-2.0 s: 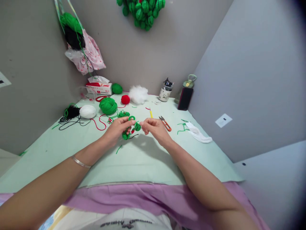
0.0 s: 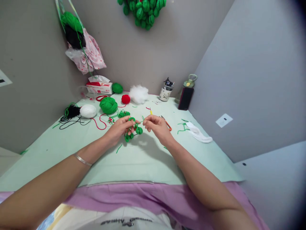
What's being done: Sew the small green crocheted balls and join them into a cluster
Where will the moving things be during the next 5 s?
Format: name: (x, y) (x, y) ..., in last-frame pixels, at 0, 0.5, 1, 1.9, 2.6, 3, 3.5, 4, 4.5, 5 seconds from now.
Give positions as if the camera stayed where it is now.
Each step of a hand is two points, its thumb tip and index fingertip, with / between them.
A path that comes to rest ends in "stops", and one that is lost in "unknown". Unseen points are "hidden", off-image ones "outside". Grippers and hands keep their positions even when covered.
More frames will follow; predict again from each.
green crocheted ball cluster with red accent: (132, 130) (134, 138) (136, 135) (133, 129) (130, 127) (130, 127) (130, 126) (128, 131) (130, 130) (134, 131)
left hand: (139, 122)/(137, 123) (144, 132)/(140, 134) (141, 129)/(141, 126) (138, 120)/(136, 121) (135, 116)/(133, 119) (136, 117)/(132, 118) (136, 116)/(132, 117) (137, 117)/(134, 120) (136, 117)/(133, 122) (139, 119)/(137, 123)
right hand: (144, 123)/(144, 125) (144, 122)/(147, 125) (148, 117)/(148, 115) (149, 116)/(148, 114) (145, 118)/(145, 118) (145, 120)/(145, 118) (144, 120)/(144, 120) (143, 122)/(143, 120) (141, 124)/(140, 122) (148, 117)/(147, 115)

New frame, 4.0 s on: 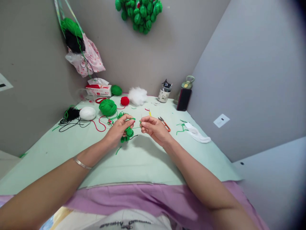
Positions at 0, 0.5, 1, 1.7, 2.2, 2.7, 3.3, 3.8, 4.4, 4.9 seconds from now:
green crocheted ball cluster with red accent: (128, 132) (129, 132) (133, 133) (134, 145) (134, 132) (132, 130) (132, 129) (133, 129) (134, 134) (136, 133)
left hand: (136, 119)/(133, 121) (135, 118)/(132, 123) (138, 121)/(136, 124) (144, 137)/(146, 137) (136, 121)/(136, 120) (134, 118)/(133, 119) (136, 121)/(134, 119) (135, 121)/(134, 120) (136, 124)/(136, 123) (137, 124)/(136, 121)
right hand: (142, 123)/(142, 121) (140, 125)/(139, 124) (146, 118)/(146, 116) (142, 128)/(141, 129) (145, 119)/(144, 119) (141, 126)/(137, 127) (141, 126)/(138, 128) (141, 124)/(139, 126) (141, 124)/(139, 126) (142, 123)/(138, 124)

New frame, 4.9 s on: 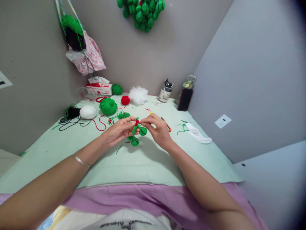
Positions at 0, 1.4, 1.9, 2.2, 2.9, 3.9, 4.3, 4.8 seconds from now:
green crocheted ball cluster with red accent: (136, 132) (135, 138) (135, 137) (134, 140) (137, 139) (134, 130) (133, 129) (132, 128)
left hand: (138, 123)/(137, 121) (141, 129)/(138, 131) (140, 127)/(138, 129) (140, 128)/(139, 129) (140, 127)/(139, 128) (138, 121)/(136, 121) (136, 119)/(133, 119) (135, 118)/(133, 118)
right hand: (143, 123)/(139, 124) (141, 128)/(139, 131) (141, 125)/(138, 128) (141, 128)/(137, 132) (140, 126)/(137, 130) (146, 119)/(146, 122) (142, 125)/(141, 127) (143, 125)/(138, 126)

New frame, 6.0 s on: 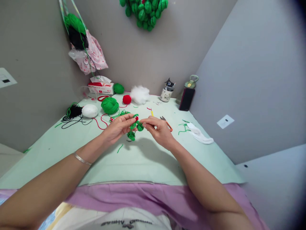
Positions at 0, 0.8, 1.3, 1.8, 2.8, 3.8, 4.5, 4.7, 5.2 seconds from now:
green crocheted ball cluster with red accent: (134, 128) (135, 130) (133, 124) (128, 119) (136, 129) (136, 138) stops
left hand: (138, 119)/(136, 120) (141, 124)/(136, 124) (137, 117)/(133, 118) (130, 111)/(126, 113) (141, 122)/(137, 124) (146, 130)/(144, 134) (145, 127)/(140, 133) stops
right hand: (144, 124)/(139, 125) (142, 124)/(141, 126) (147, 119)/(142, 116) (228, 78)/(209, 90) (145, 127)/(146, 130) (143, 128)/(144, 129) (142, 124)/(144, 127) stops

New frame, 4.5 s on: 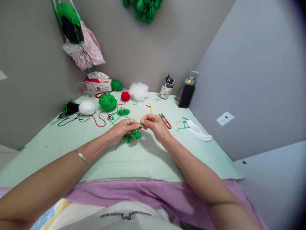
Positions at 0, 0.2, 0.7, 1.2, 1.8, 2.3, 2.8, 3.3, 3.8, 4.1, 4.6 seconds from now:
green crocheted ball cluster with red accent: (133, 134) (133, 132) (133, 134) (133, 134) (139, 140) (138, 139) (137, 139) (135, 133) (133, 130) stops
orange thread snips: (165, 121) (165, 121) (165, 121) (165, 121) (165, 121) (165, 121) (165, 121) (164, 116) (145, 119) (142, 120) (141, 120)
left hand: (143, 125)/(138, 130) (143, 124)/(137, 129) (142, 125)/(138, 130) (141, 124)/(139, 130) (145, 129)/(142, 132) (143, 128)/(143, 131) (145, 131)/(143, 134) (141, 123)/(140, 125) (140, 121)/(140, 121) (140, 122)/(140, 123) (140, 122)/(139, 124)
right hand: (141, 121)/(142, 124) (140, 120)/(142, 123) (140, 121)/(141, 123) (138, 121)/(140, 124) (147, 114)/(149, 118) (139, 122)/(140, 124) (145, 117)/(146, 118) (165, 118)/(164, 119) (147, 118)/(146, 123) (143, 121)/(144, 126) (142, 122)/(144, 127)

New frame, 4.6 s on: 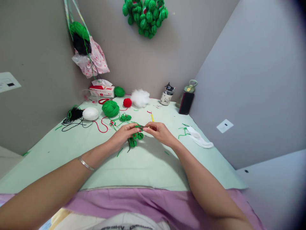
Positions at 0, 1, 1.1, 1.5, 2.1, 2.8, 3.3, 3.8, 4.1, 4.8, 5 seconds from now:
green crocheted ball cluster with red accent: (135, 137) (136, 133) (136, 132) (132, 128) (134, 129) (135, 134) (135, 134) (142, 133) (144, 131) (145, 129) (146, 129)
orange thread snips: (144, 127) (157, 129) (164, 129) (164, 129) (164, 129) (164, 129) hidden hidden hidden hidden hidden
small red, white and green crocheted piece: (113, 123) (113, 123) (113, 123) (113, 123) (113, 123) (113, 123) (113, 123) (111, 122) (120, 113) (132, 124) (122, 114)
left hand: (142, 129)/(141, 131) (139, 124)/(138, 127) (139, 124)/(137, 127) (137, 120)/(135, 123) (139, 125)/(138, 122) (141, 125)/(142, 123) (137, 123)/(136, 125) (115, 123)/(112, 122) (120, 109)/(118, 111) (133, 125)/(131, 126) (127, 118)/(127, 113)
right hand: (144, 129)/(145, 133) (150, 129)/(150, 130) (145, 135)/(146, 136) (148, 135)/(146, 137) (145, 128)/(145, 128) (141, 129)/(142, 130) (144, 129)/(145, 130) (145, 128)/(145, 130) (146, 125)/(146, 126) (147, 122)/(149, 123) (149, 121)/(150, 122)

